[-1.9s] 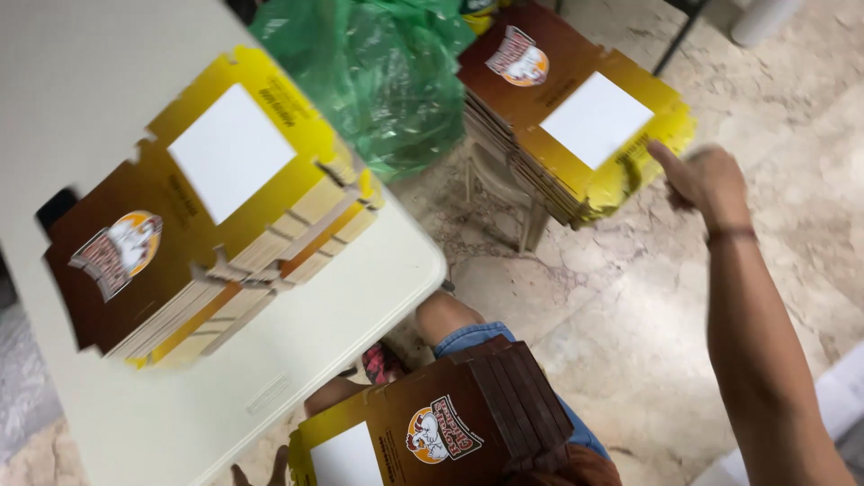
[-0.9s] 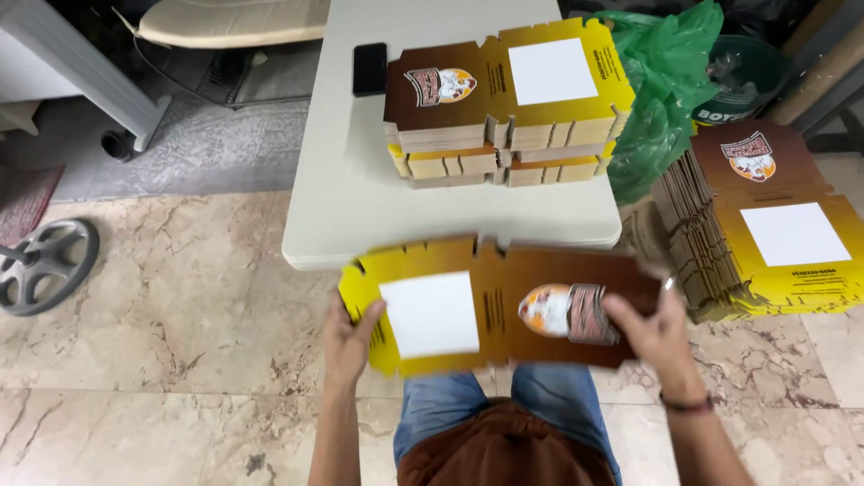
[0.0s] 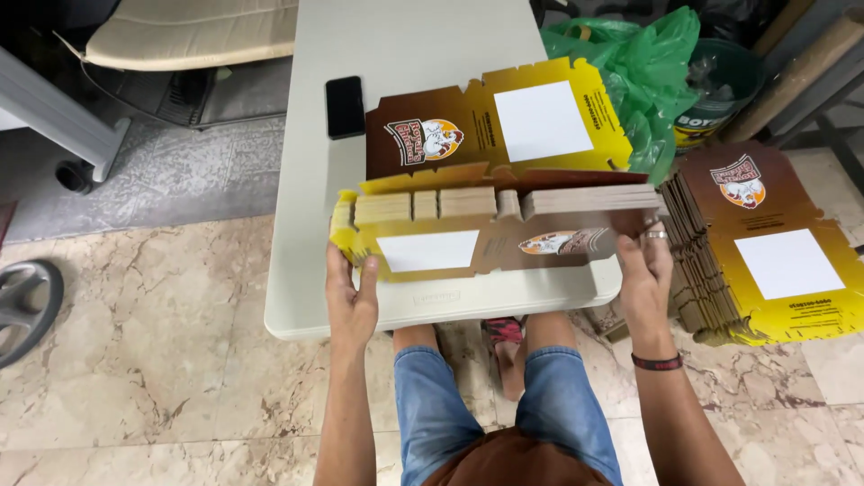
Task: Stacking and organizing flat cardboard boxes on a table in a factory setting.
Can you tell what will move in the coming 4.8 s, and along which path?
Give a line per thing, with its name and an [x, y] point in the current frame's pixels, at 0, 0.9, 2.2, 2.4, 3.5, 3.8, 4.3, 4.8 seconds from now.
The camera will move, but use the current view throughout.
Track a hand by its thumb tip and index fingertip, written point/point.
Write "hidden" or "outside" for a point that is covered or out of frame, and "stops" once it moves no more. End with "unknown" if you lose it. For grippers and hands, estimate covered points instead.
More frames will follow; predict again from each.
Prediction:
bundle of flat yellow-brown cardboard boxes: [497, 229] [486, 229] [485, 231] [493, 226] [492, 115] stops
left hand: [376, 257]/[343, 219] [373, 263]/[345, 232] [372, 267]/[344, 238] [368, 259]/[348, 230] [384, 113]/[372, 123] [384, 108]/[372, 120] [373, 102]/[326, 97] [361, 253]/[365, 243]
right hand: [622, 238]/[633, 206] [629, 223]/[630, 199] [640, 230]/[646, 233] [649, 205]/[660, 197] [613, 41]/[636, 74] [593, 54]/[632, 75] [645, 55]/[667, 83] [831, 304]/[814, 325]

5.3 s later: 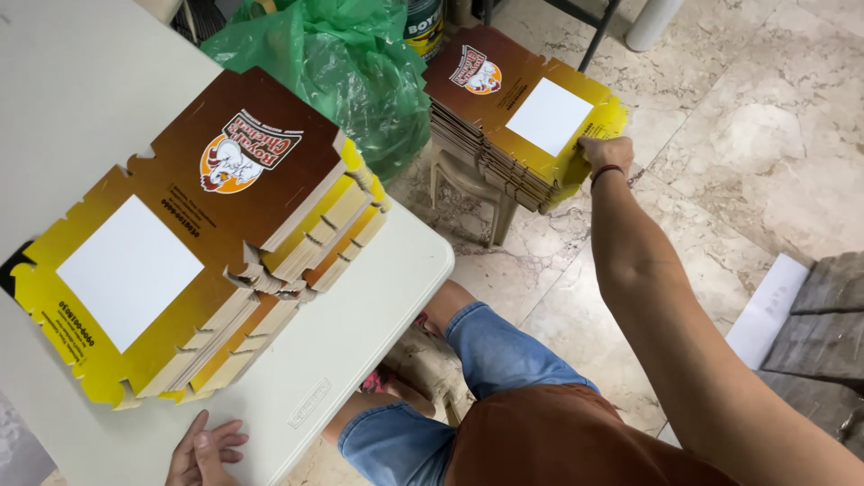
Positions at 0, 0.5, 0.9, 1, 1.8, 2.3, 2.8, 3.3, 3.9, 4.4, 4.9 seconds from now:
bundle of flat yellow-brown cardboard boxes: [520, 97] [516, 97] [518, 92] [511, 88] [511, 99] [518, 98] [518, 98] [523, 102] [561, 78] [609, 196] [506, 304]
left hand: [197, 432]/[201, 411] [189, 443]/[194, 418] [181, 450]/[186, 422] [179, 449]/[185, 421] [187, 449]/[192, 426] [185, 453]/[184, 430] [180, 450]/[184, 425] [185, 451]/[186, 425] [507, 345]/[488, 293] [539, 286]/[523, 250] [421, 399]/[367, 323]
right hand: [578, 138]/[595, 147] [577, 132]/[604, 136] [585, 128]/[606, 135] [585, 122]/[600, 128] [583, 125]/[582, 122] [594, 121]/[615, 111] [595, 124]/[633, 107] [599, 106]/[597, 116] [665, 108]/[653, 97] [625, 345]/[615, 331] [595, 206]/[580, 184]

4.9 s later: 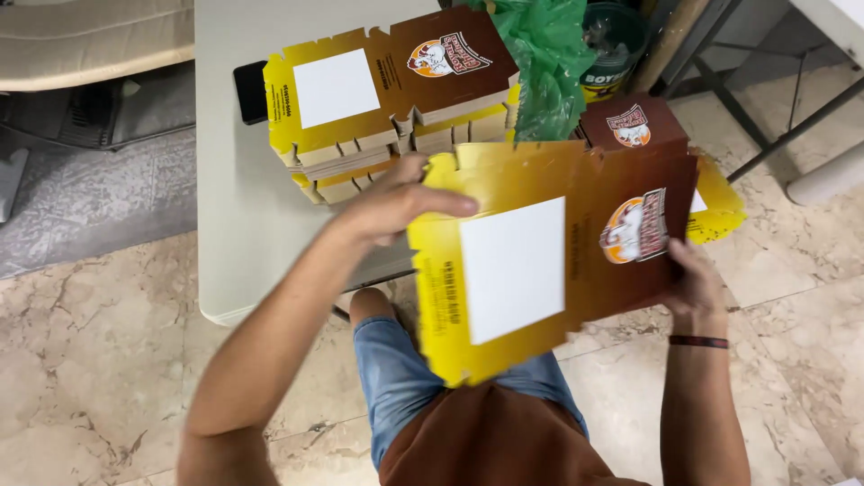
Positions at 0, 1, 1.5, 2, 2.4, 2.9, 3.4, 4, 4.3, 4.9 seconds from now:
bundle of flat yellow-brown cardboard boxes: [560, 254] [378, 192] [398, 194] [384, 184] [392, 187] [399, 329] [415, 383] [400, 396] [413, 409] [423, 413]
left hand: [491, 209]/[468, 181] [276, 230]/[221, 182] [312, 230]/[267, 194] [294, 216]/[270, 196] [303, 225]/[277, 208] [326, 370]/[294, 378] [347, 400]/[355, 389] [327, 426]/[330, 405] [340, 423]/[325, 418] [392, 329]/[410, 362]
right hand: [674, 236]/[670, 220] [499, 165]/[502, 103] [506, 156]/[505, 106] [491, 145]/[489, 101] [498, 142]/[507, 109] [489, 293]/[497, 258] [427, 306]/[438, 291] [414, 319]/[453, 309] [425, 336]/[458, 319] [414, 364]/[453, 340]

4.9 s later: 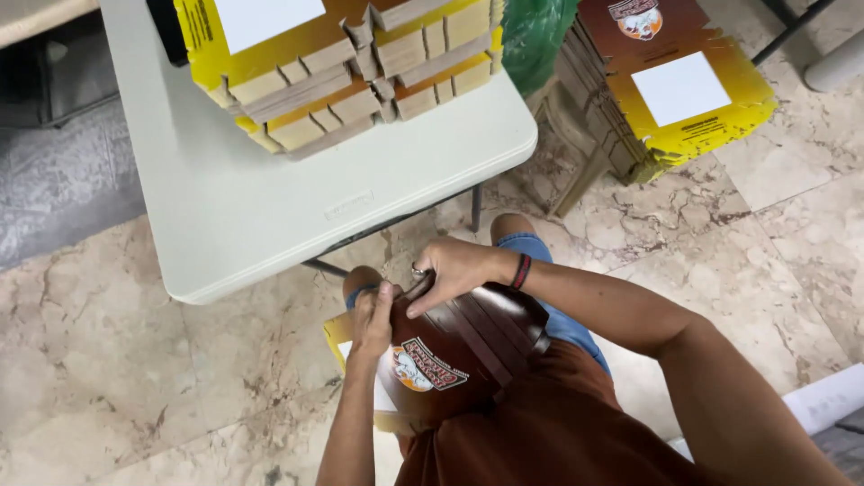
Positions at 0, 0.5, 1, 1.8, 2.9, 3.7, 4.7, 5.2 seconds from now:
bundle of flat yellow-brown cardboard boxes: [425, 362] [415, 355] [417, 350] [417, 356] [408, 359] stops
left hand: [380, 277]/[406, 308] [361, 296]/[382, 322] [336, 315]/[362, 340] [337, 325]/[361, 349] [342, 324]/[367, 346] [340, 323]/[366, 345] [343, 322]/[369, 344] [346, 320]/[371, 342]
right hand: [408, 313]/[448, 281] [423, 297]/[415, 270] [480, 324]/[467, 319] [474, 297]/[441, 261] [467, 325]/[437, 303] [463, 323]/[437, 296] [460, 334]/[429, 302] [450, 308]/[424, 301]

